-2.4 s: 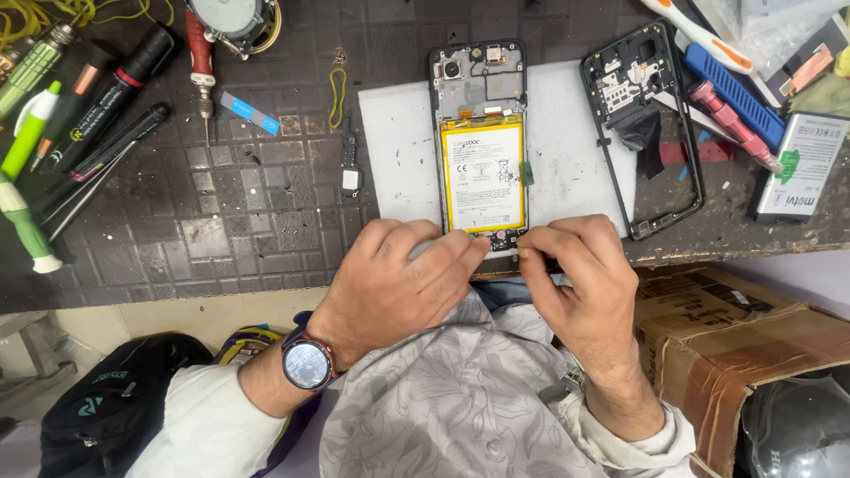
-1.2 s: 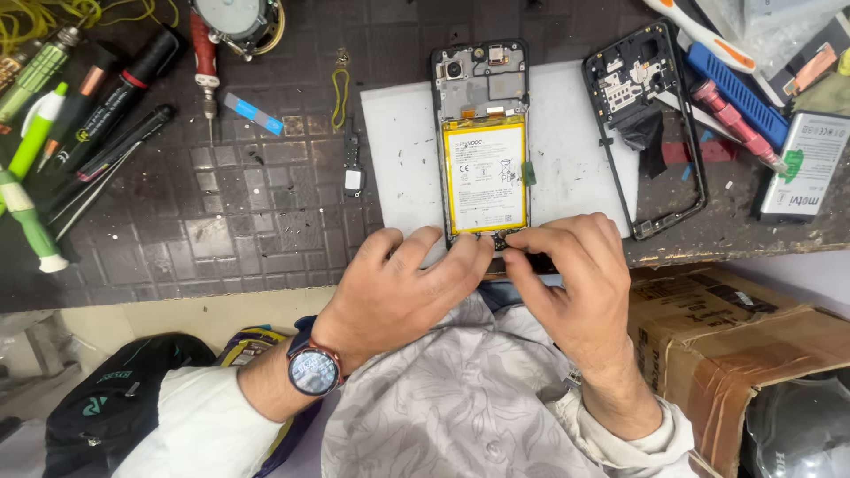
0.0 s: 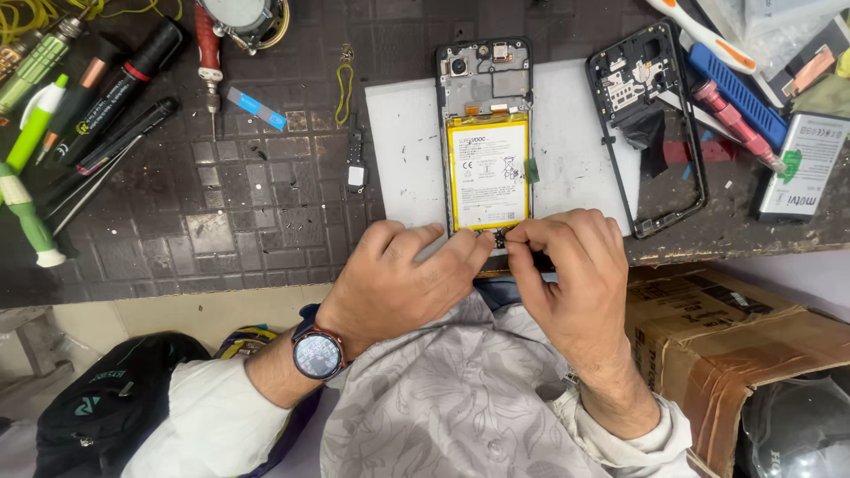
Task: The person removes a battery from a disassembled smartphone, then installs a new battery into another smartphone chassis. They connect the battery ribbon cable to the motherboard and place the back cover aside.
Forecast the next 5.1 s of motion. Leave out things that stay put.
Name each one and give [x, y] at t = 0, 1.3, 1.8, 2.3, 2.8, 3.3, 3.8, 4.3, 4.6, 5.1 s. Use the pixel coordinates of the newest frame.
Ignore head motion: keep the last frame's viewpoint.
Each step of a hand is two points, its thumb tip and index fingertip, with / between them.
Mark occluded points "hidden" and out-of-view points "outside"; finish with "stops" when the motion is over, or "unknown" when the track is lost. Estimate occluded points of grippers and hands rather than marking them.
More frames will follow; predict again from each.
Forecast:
right hand: [512, 241]/[521, 235] [513, 244]/[520, 240] [512, 244]/[518, 239] [513, 245]/[518, 239] [514, 245]/[522, 240] [514, 245]/[519, 239] [513, 247]/[520, 240] [514, 247]/[522, 239] [516, 249]/[524, 236] [531, 250]/[540, 241]

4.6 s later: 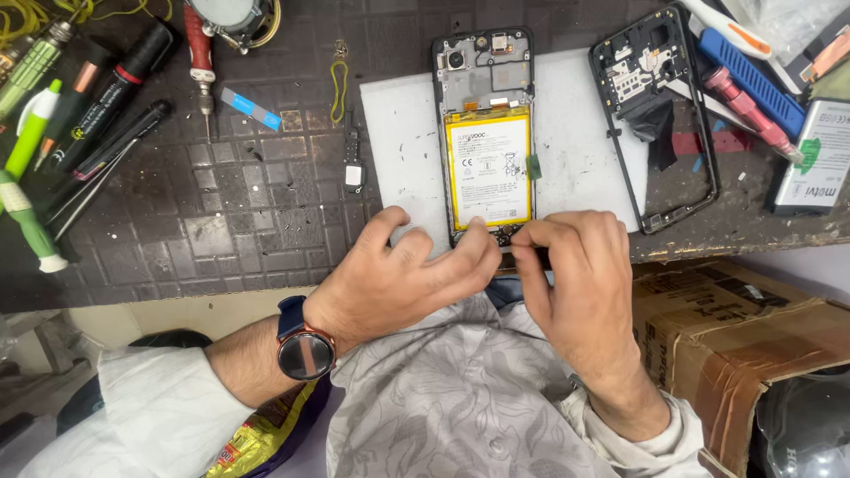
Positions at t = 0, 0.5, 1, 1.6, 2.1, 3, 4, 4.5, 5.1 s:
thin black antenna cable: [517, 244] [530, 241] [527, 241] [527, 241] [531, 232] [530, 214] [540, 232] [556, 278] [600, 296]
left hand: [459, 261]/[488, 243] [458, 261]/[487, 244] [459, 262]/[482, 241] [469, 261]/[500, 233] [462, 258]/[500, 234] [468, 260]/[500, 238] [495, 262]/[499, 216] [520, 284]/[516, 272] [474, 212]/[468, 199]
right hand: [518, 246]/[526, 233] [534, 246]/[543, 238] [534, 242]/[536, 230] [536, 244]/[538, 229] [539, 234]/[547, 220] [532, 214]/[549, 208] [546, 232]/[554, 223] [555, 277]/[571, 262] [645, 319]/[605, 318]

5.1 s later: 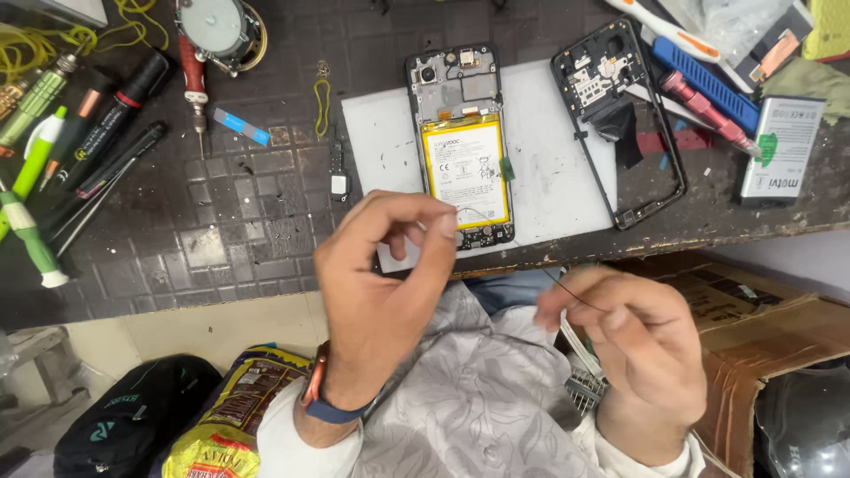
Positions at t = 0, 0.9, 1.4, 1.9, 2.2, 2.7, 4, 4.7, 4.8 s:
thin black antenna cable: [574, 295] [562, 281] [530, 277] [515, 245] [521, 248] [490, 279] [499, 246] stops
left hand: [446, 222]/[440, 210] [512, 296]/[506, 265] [481, 286]/[484, 262] [457, 253]/[454, 223] [493, 275]/[483, 246] [473, 291]/[472, 282] [457, 269]/[460, 248] stops
right hand: [617, 314]/[581, 316] [588, 272]/[604, 273] [541, 282]/[569, 272] [519, 243]/[526, 236] [527, 244]/[533, 236] [492, 282]/[501, 277] [502, 250]/[504, 240] stops

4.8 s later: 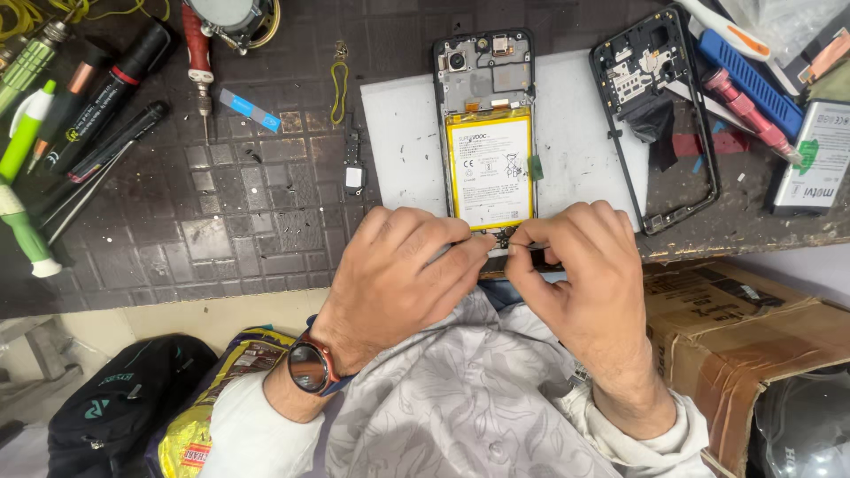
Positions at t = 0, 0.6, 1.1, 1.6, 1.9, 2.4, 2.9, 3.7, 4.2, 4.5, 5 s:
left hand: [474, 263]/[482, 242] [475, 265]/[483, 241] [464, 272]/[487, 239] [464, 269]/[488, 237] [461, 273]/[482, 246] [460, 273]/[481, 244] [465, 271]/[488, 244] [463, 267]/[485, 243] [467, 265]/[485, 240] [467, 265]/[485, 240] [455, 266]/[481, 243]

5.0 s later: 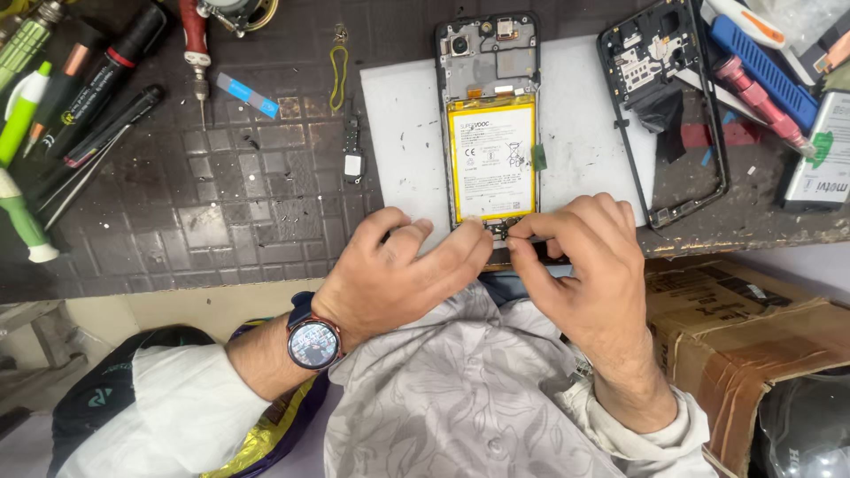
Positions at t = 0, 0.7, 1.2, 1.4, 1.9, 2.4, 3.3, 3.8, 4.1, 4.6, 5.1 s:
thin black antenna cable: [514, 238] [511, 237] [513, 238] [514, 238] [513, 236] [531, 236] [528, 220] [549, 212] [549, 209] [556, 204] [528, 236]
right hand: [516, 243]/[520, 231] [516, 243]/[520, 230] [516, 243]/[522, 231] [518, 244]/[524, 231] [517, 243]/[520, 230] [535, 241]/[543, 229] [529, 229]/[546, 214] [530, 227]/[549, 201] [535, 222]/[544, 200] [537, 219]/[549, 191] [528, 242]/[536, 220]

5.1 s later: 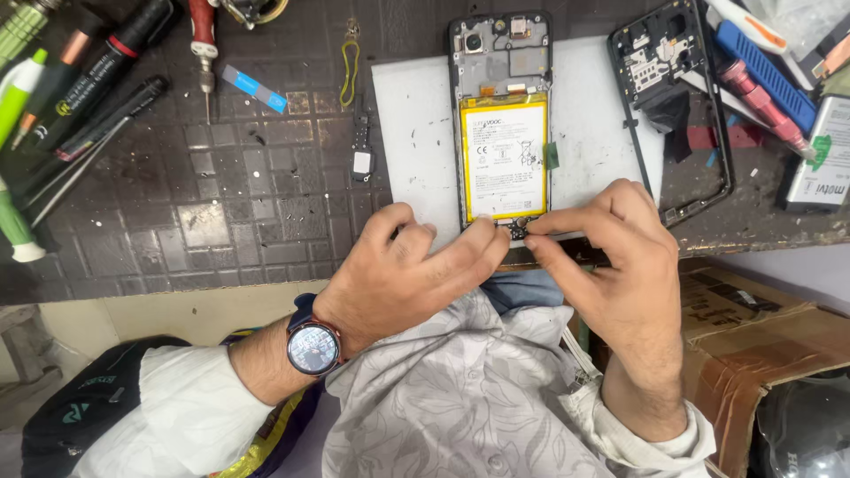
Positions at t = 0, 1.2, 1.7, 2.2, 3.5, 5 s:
thin black antenna cable: [534, 235] hidden [564, 398] [562, 397] [513, 225] [554, 300]
left hand: [465, 256]/[499, 232] [509, 344]/[513, 313] [541, 398]/[548, 383] [541, 396]/[544, 375] [476, 249]/[479, 223] [537, 307]/[542, 289]
right hand: [534, 241]/[543, 219] [543, 346]/[578, 361] [580, 357]/[590, 390] [566, 354]/[570, 387] [531, 236]/[539, 226] [553, 287]/[582, 292]

